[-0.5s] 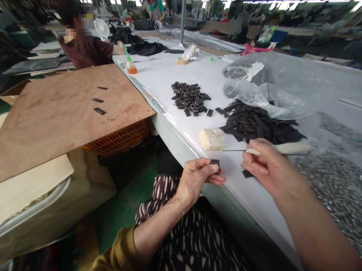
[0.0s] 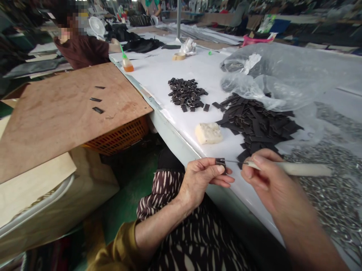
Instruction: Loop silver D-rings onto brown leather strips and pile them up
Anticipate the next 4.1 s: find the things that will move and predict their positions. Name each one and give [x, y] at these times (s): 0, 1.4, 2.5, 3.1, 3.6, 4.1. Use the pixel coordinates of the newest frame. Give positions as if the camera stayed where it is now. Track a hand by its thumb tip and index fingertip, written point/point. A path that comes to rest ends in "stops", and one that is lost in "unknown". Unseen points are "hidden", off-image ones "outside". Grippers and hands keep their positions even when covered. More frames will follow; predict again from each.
white-handled awl: [280, 168] [280, 165] [249, 182] [252, 179] [256, 182] [252, 184]
left hand: [227, 166]/[229, 171] [219, 167]/[223, 176] [225, 167]/[218, 170] [225, 170]/[218, 171] [229, 173]/[227, 174] [222, 172]/[222, 170]
right hand: [253, 158]/[257, 168] [274, 168]/[281, 169] [227, 170]/[230, 168] [227, 170]/[232, 170] [231, 170]/[236, 169] [228, 170]/[233, 169]

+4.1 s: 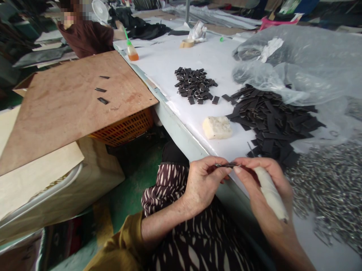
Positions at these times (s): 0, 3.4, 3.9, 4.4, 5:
white-handled awl: [266, 184] hidden [294, 182] [249, 158] [210, 123]
small white glue bottle with red label: hidden outside outside [360, 182] [238, 151]
small white bottle cap: hidden hidden hidden outside [229, 135]
right hand: [239, 168]/[245, 167] outside unknown

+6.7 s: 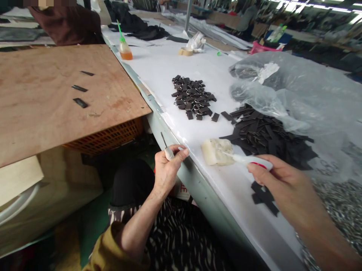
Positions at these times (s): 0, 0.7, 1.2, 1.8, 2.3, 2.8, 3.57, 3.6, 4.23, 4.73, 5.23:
white-handled awl: [168, 151] [180, 155] stops
small white glue bottle with red label: [256, 163] [252, 160] stops
left hand: [188, 150]/[186, 152] [197, 155]/[196, 157] stops
right hand: [250, 164]/[250, 166] [245, 162]/[247, 165] [244, 161]/[248, 167] [243, 161]/[247, 167] [243, 160]/[247, 168] [242, 160]/[247, 168] [242, 160]/[247, 168] [242, 160]/[247, 168] [243, 160]/[248, 168] [246, 161]/[249, 168] [243, 160]/[247, 169]

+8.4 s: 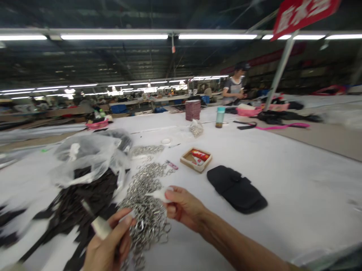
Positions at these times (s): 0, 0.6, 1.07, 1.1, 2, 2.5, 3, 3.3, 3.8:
white-handled awl: [100, 224] [108, 218] [112, 220] [113, 220] [130, 222] [137, 226] [130, 217] [133, 218] [124, 226]
small white glue bottle with red label: [163, 195] [162, 200] [161, 201] [161, 201] [164, 204] [163, 206] [160, 211] [160, 220] [176, 188]
small white bottle cap: [132, 215] [136, 212] [137, 214] [137, 214] [145, 214] [150, 213] [146, 213] [145, 217] [175, 177]
left hand: [136, 214]/[131, 209] [134, 213]/[133, 211] [138, 213]/[138, 212] [139, 213]/[138, 212] [151, 213]/[150, 212] [152, 215]/[152, 215] [147, 215]/[146, 217] [147, 220]/[147, 218] [142, 220]/[142, 217]
right hand: [167, 193]/[172, 197] [161, 199]/[168, 204] [159, 202]/[169, 207] [160, 201]/[169, 207] [162, 205]/[165, 209] [162, 206]/[168, 214] [158, 213]/[162, 218] [156, 225]/[159, 228] [176, 191]/[181, 193]

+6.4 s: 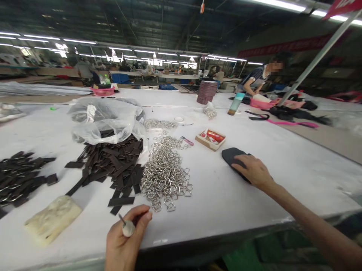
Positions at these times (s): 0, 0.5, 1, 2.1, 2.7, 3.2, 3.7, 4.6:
white-handled awl: [127, 227] [104, 260] [98, 268] [92, 255] [128, 232] [161, 215] [164, 189] [180, 199]
black oval fabric pad: [238, 162] [260, 163] hidden hidden hidden hidden hidden [210, 171]
flat brown leather strip: [121, 202] [121, 202] [121, 202] [121, 202] [121, 202] [121, 202] [127, 202] [127, 195]
left hand: [151, 212]/[147, 210] [137, 239]/[130, 234] [95, 257]/[122, 234] [97, 258]/[113, 246] [119, 230]/[133, 223] [145, 208]/[166, 200] [122, 215]/[132, 208] [113, 206]/[121, 199]
right hand: [233, 165]/[233, 160] [245, 166]/[246, 160] [184, 254]/[182, 242] outside/[117, 262] [140, 254]/[146, 247] unknown

